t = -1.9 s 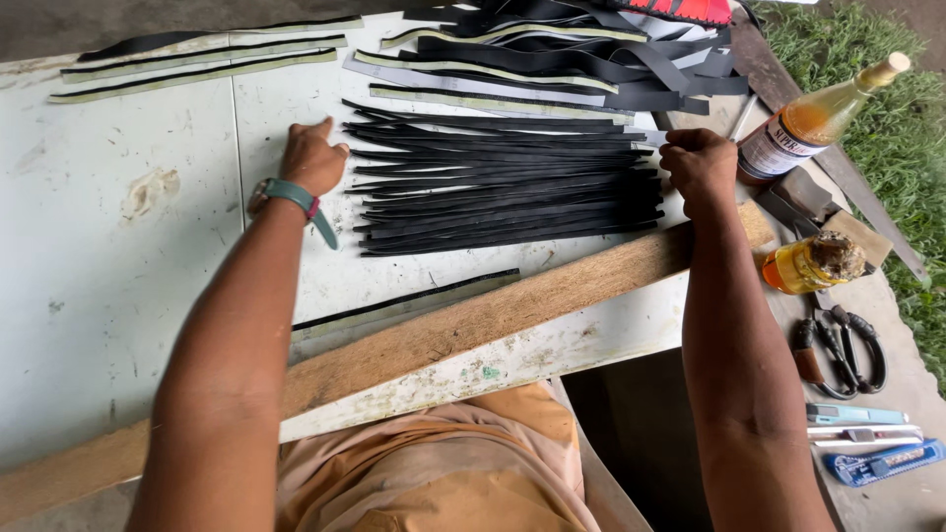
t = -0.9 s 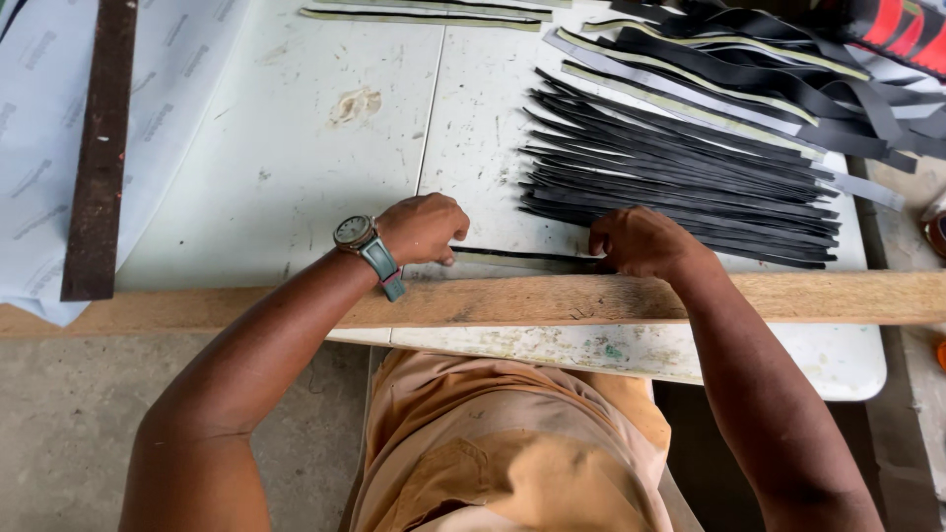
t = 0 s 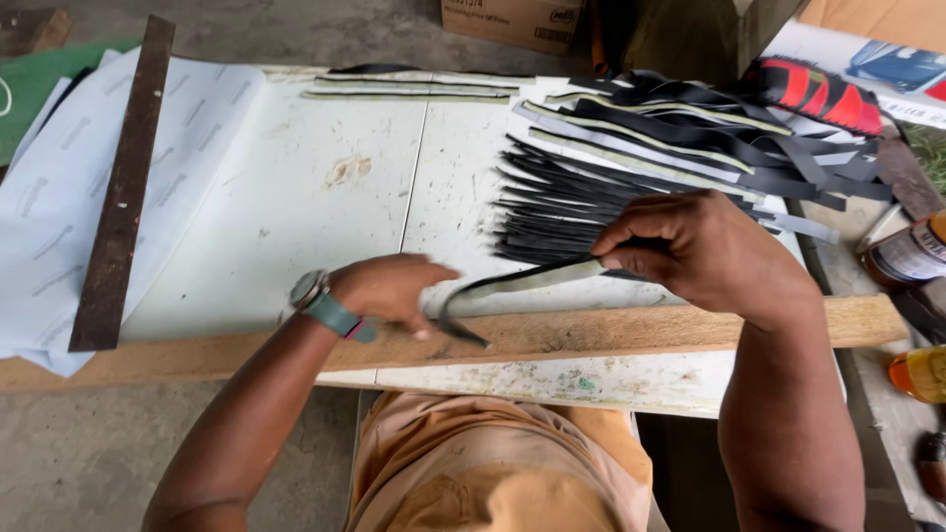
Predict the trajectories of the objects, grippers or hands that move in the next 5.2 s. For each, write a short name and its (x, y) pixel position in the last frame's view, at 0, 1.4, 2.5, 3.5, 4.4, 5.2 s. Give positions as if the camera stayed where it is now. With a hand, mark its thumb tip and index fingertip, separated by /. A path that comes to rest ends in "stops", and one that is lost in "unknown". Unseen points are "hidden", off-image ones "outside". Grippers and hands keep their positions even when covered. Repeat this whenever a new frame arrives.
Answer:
black strip with pale glued side: (517, 278) (522, 314) (533, 327) (515, 325) (523, 325) (532, 323)
left hand: (430, 349)/(466, 274) (405, 312)/(395, 306) (663, 329)/(664, 309) (637, 328)/(641, 328) (599, 334)/(603, 333) (571, 337)/(577, 332)
right hand: (602, 265)/(592, 250) (672, 308)/(663, 298) (677, 322)/(672, 302) (680, 333)/(667, 313) (672, 368)/(650, 317) (635, 367)/(617, 320)

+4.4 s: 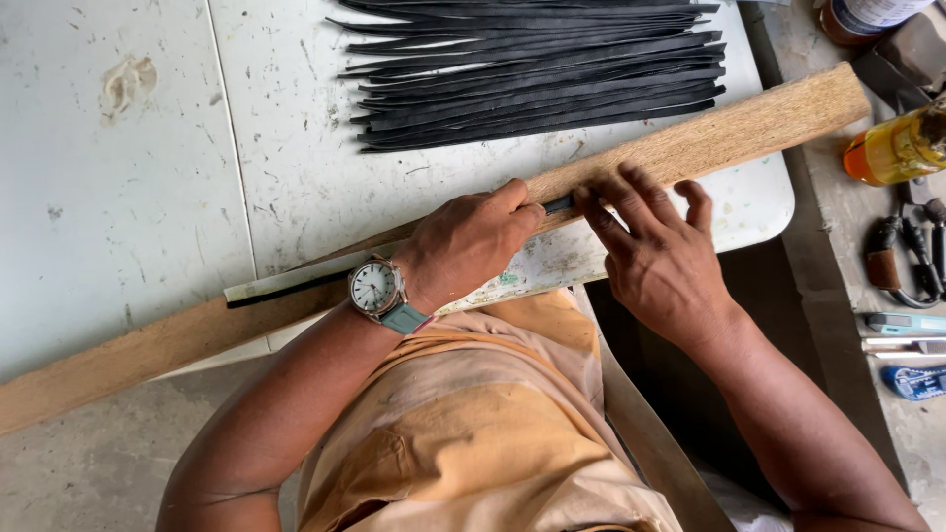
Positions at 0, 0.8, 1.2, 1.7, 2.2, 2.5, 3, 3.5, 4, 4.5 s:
black strip with pale glued side: (406, 248) (421, 241) (428, 240) (421, 241) (422, 245) (418, 242) (409, 243) (396, 247) (424, 233) (525, 182)
left hand: (517, 228)/(522, 224) (481, 241)/(490, 231) (456, 250)/(460, 240) (431, 253)/(442, 241) (390, 269)/(404, 254) (374, 267)/(391, 251) (320, 282)/(342, 266) (327, 287)/(349, 265) (324, 283)/(353, 259) (444, 229)/(455, 204)
right hand: (616, 246)/(579, 189) (570, 255)/(537, 203) (552, 256)/(515, 208) (511, 263)/(474, 218) (486, 274)/(450, 230) (456, 280)/(414, 237) (433, 283)/(388, 244) (449, 284)/(413, 237) (636, 185)/(620, 153) (751, 121)/(740, 109)

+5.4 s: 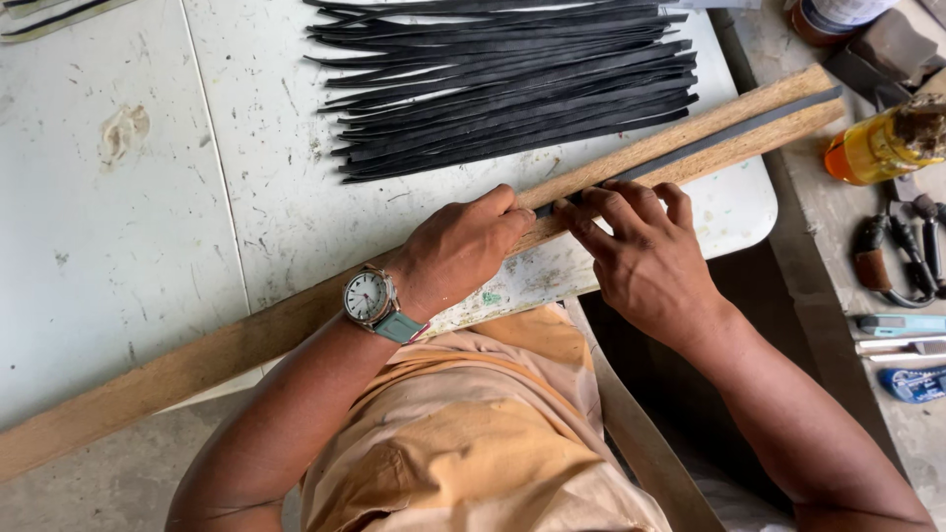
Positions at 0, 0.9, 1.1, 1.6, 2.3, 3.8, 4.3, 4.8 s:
black strip with pale glued side: (628, 176) (631, 175) (638, 173) (662, 170) (669, 170) (643, 151) (625, 152) (566, 112)
left hand: (509, 230)/(524, 219) (467, 246)/(485, 235) (464, 252)/(479, 238) (447, 252)/(464, 242) (440, 256)/(440, 263) (464, 270)/(462, 215) (457, 234)/(452, 221) (369, 190)/(369, 188)
right hand: (605, 253)/(564, 206) (562, 253)/(526, 213) (559, 258)/(514, 220) (533, 249)/(487, 227) (517, 269)/(482, 229) (794, 103)/(840, 53) (832, 69)/(833, 59) (809, 25)/outside

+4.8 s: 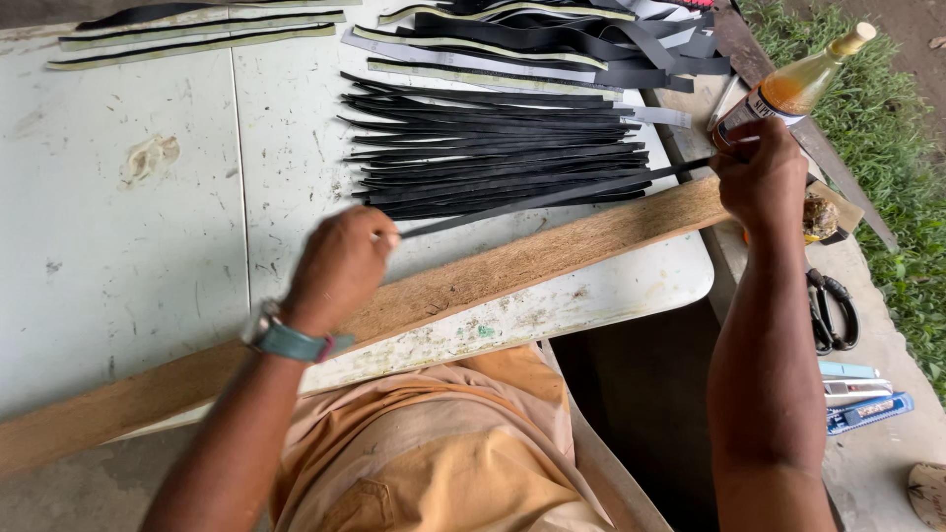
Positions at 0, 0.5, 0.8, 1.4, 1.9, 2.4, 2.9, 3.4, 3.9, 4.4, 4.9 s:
black strip with pale glued side: (559, 198) (506, 185) (507, 183) hidden hidden hidden hidden hidden hidden hidden hidden
black strip with pale glued side: (195, 49) (195, 49) (195, 49) (195, 49) (195, 49) (208, 46) (215, 54) (272, 104) (371, 276) (423, 261) (439, 247)
left hand: (394, 244)/(393, 243) (356, 200)/(354, 210) (347, 197)/(353, 203) (312, 107)/(313, 93) (341, 85)/(342, 68) (340, 88)/(337, 49) (341, 105)/(335, 95) (303, 117)/(306, 121) (323, 280)/(315, 254) (295, 316)/(294, 315) (373, 272)/(368, 248)
right hand: (720, 158)/(732, 141) (642, 172)/(653, 152) (656, 161)/(656, 148) (527, 194)/(514, 167) (505, 225)/(494, 193) (498, 220)/(485, 187) (455, 204)/(436, 164) (426, 182)/(426, 153) (473, 265)/(463, 270) (593, 234)/(584, 228) (593, 232)/(580, 223)

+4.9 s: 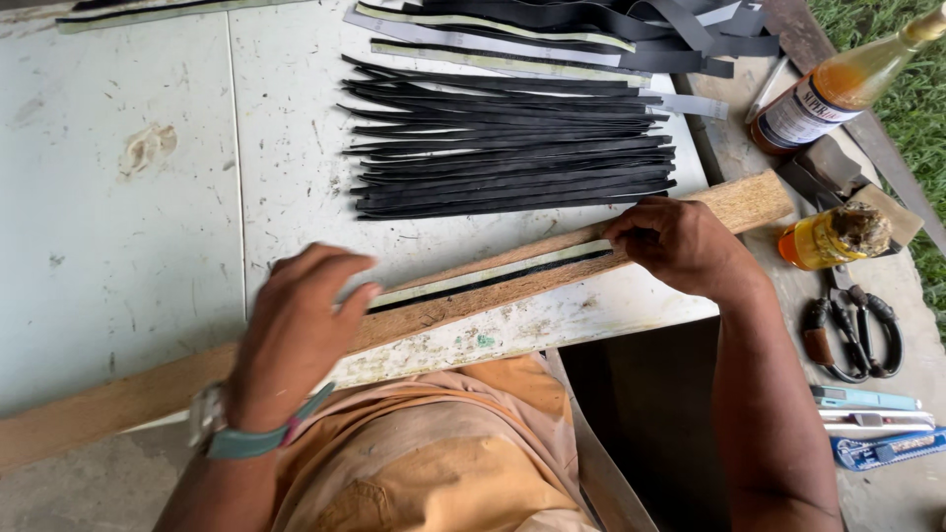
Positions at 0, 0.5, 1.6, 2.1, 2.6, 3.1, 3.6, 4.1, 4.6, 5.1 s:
black strip with pale glued side: (443, 285) (469, 281) (475, 281) (495, 300) (494, 307) (484, 298) (450, 311) (430, 318) (577, 290) (590, 285)
left hand: (373, 292)/(369, 264) (586, 267)/(594, 248) (570, 280)/(577, 278) (540, 279)/(551, 280) (532, 279)/(541, 277) (503, 284)/(505, 286) (460, 295)/(477, 286) (447, 295)/(466, 288) (563, 278)/(557, 284) (531, 289)/(535, 290)
right hand: (625, 246)/(611, 235) (624, 257)/(617, 245) (662, 271)/(644, 250) (633, 318)/(614, 261) (599, 320)/(579, 266) (574, 322)/(554, 271) (552, 322)/(528, 276) (596, 296)/(573, 268) (635, 300)/(613, 250) (609, 316)/(574, 265)

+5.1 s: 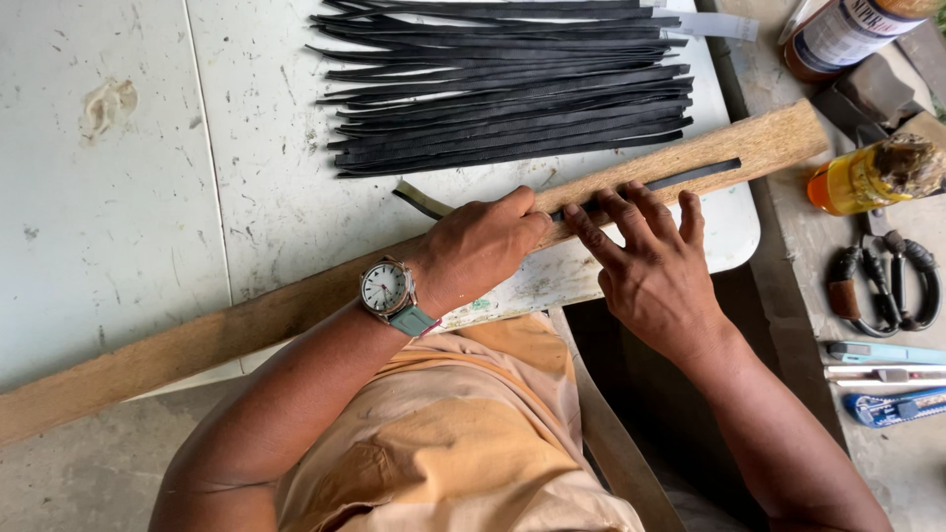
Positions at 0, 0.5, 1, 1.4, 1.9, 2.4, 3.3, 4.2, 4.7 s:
black strip with pale glued side: (559, 216) (552, 226) (548, 224) (548, 226) (552, 224) (548, 225) (538, 223) (556, 226) (563, 219)
left hand: (525, 235)/(529, 236) (491, 251)/(499, 249) (491, 253)/(493, 253) (472, 261)/(476, 260) (445, 265)/(459, 255) (447, 264)/(443, 271) (440, 268)/(455, 247) (413, 271)/(422, 258) (378, 268)/(393, 259)
right hand: (610, 261)/(571, 207) (594, 271)/(562, 207) (568, 285)/(537, 229) (555, 280)/(520, 230) (541, 284)/(507, 233) (508, 286)/(479, 239) (725, 199)/(720, 144) (498, 286)/(458, 247) (473, 284)/(438, 248)

